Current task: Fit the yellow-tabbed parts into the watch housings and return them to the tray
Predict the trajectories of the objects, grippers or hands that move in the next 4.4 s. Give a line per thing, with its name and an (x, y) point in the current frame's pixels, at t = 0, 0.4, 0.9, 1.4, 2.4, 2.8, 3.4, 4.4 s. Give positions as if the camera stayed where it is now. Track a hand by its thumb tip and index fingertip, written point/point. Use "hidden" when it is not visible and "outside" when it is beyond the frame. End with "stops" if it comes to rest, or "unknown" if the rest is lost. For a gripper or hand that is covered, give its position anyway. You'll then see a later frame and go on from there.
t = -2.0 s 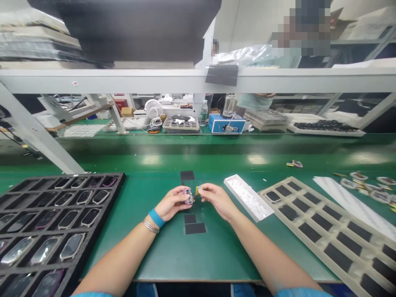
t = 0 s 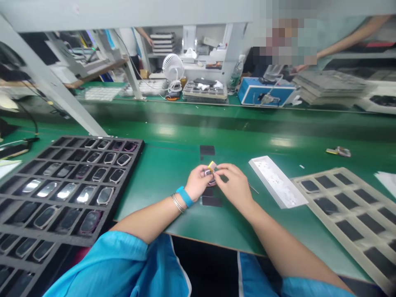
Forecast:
purple watch housing with yellow-tabbed battery: (209, 173) (206, 170) (207, 171) (212, 175) (207, 178) (206, 178) (206, 179) (208, 181)
left hand: (216, 175)/(212, 171) (215, 175)/(210, 169) (216, 173)/(210, 167) (219, 174)/(215, 169) (211, 177)/(213, 173) (211, 176)/(212, 172) (211, 178)/(212, 173) (213, 181)/(215, 178)
right hand: (217, 173)/(215, 176) (215, 171)/(212, 176) (214, 170)/(214, 174) (215, 166)/(215, 166) (213, 191)/(213, 190) (213, 187)/(212, 190) (220, 177)/(223, 181) (211, 183)/(217, 181)

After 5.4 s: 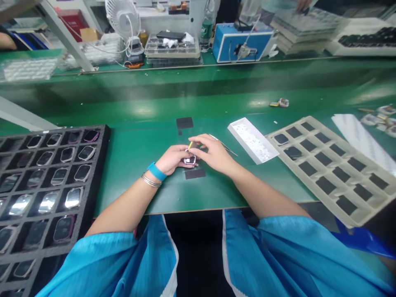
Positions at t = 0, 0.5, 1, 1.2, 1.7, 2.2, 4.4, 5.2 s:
purple watch housing with yellow-tabbed battery: (189, 158) (192, 157) (187, 151) (187, 148) (190, 147) (174, 133) hidden hidden
purple watch housing with yellow-tabbed battery: (283, 103) (283, 103) (283, 103) (283, 103) (283, 103) (283, 103) (253, 81) (182, 138)
left hand: (194, 156)/(197, 153) (198, 159)/(199, 152) (185, 149)/(193, 143) (190, 147)/(193, 141) (197, 149)/(197, 144) (176, 133)/(175, 124) unknown
right hand: (192, 149)/(188, 141) (193, 145)/(188, 145) (190, 151)/(183, 154) (190, 151)/(187, 149) (189, 155)/(185, 140) (195, 141)/(199, 121) (244, 86)/(249, 82) (193, 146)/(190, 144)

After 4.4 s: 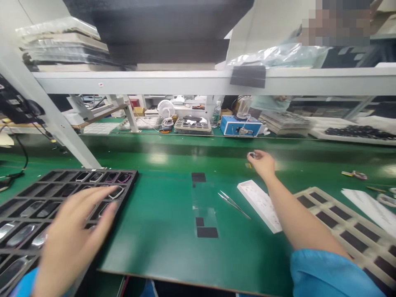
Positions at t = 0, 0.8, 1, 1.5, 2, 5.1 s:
purple watch housing with yellow-tabbed battery: (254, 156) (202, 194) (206, 197) (207, 198) (205, 197) (206, 201)
right hand: (248, 157)/(251, 154) (208, 201)/(206, 199) (208, 203)/(205, 201) (213, 200)/(208, 201) (240, 181)/(238, 180) unknown

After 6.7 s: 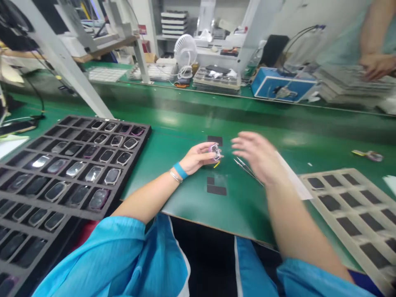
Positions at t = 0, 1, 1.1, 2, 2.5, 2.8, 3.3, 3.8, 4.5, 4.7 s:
purple watch housing with yellow-tabbed battery: (217, 153) (217, 167) (215, 165) (208, 167) (209, 166) (208, 167) (209, 166) stops
left hand: (217, 156)/(216, 145) (222, 166)/(225, 163) (220, 164)/(221, 162) (215, 167)/(216, 164) (213, 166)/(216, 164) (213, 166)/(216, 163) (214, 166)/(216, 163) (216, 164)/(216, 162) (217, 164)/(216, 161) (217, 162)/(215, 159)

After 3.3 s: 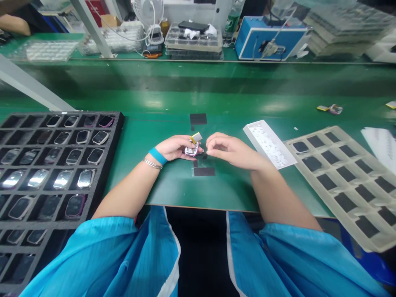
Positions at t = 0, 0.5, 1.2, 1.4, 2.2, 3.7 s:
purple watch housing with yellow-tabbed battery: (192, 148) (195, 148) (194, 148) (194, 146) (197, 147) (163, 130)
left hand: (196, 147)/(199, 143) (199, 145)/(198, 143) (199, 144)/(198, 141) (199, 143)/(197, 139) (199, 144)/(202, 139) (161, 133)/(164, 108)
right hand: (207, 152)/(209, 155) (200, 149)/(204, 147) (199, 150)/(201, 150) (200, 148)/(201, 148) (200, 140)/(196, 142) (207, 134)/(207, 129)

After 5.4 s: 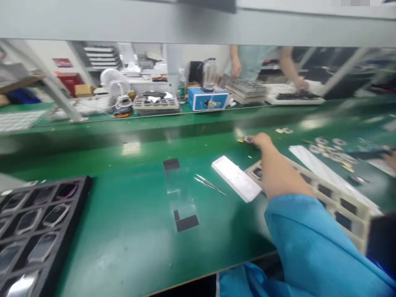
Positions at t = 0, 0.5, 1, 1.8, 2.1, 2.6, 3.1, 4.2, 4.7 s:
purple watch housing with yellow-tabbed battery: (249, 139) (220, 157) (179, 181) (178, 187) (179, 184) (183, 187) (179, 188) (171, 180) (183, 194)

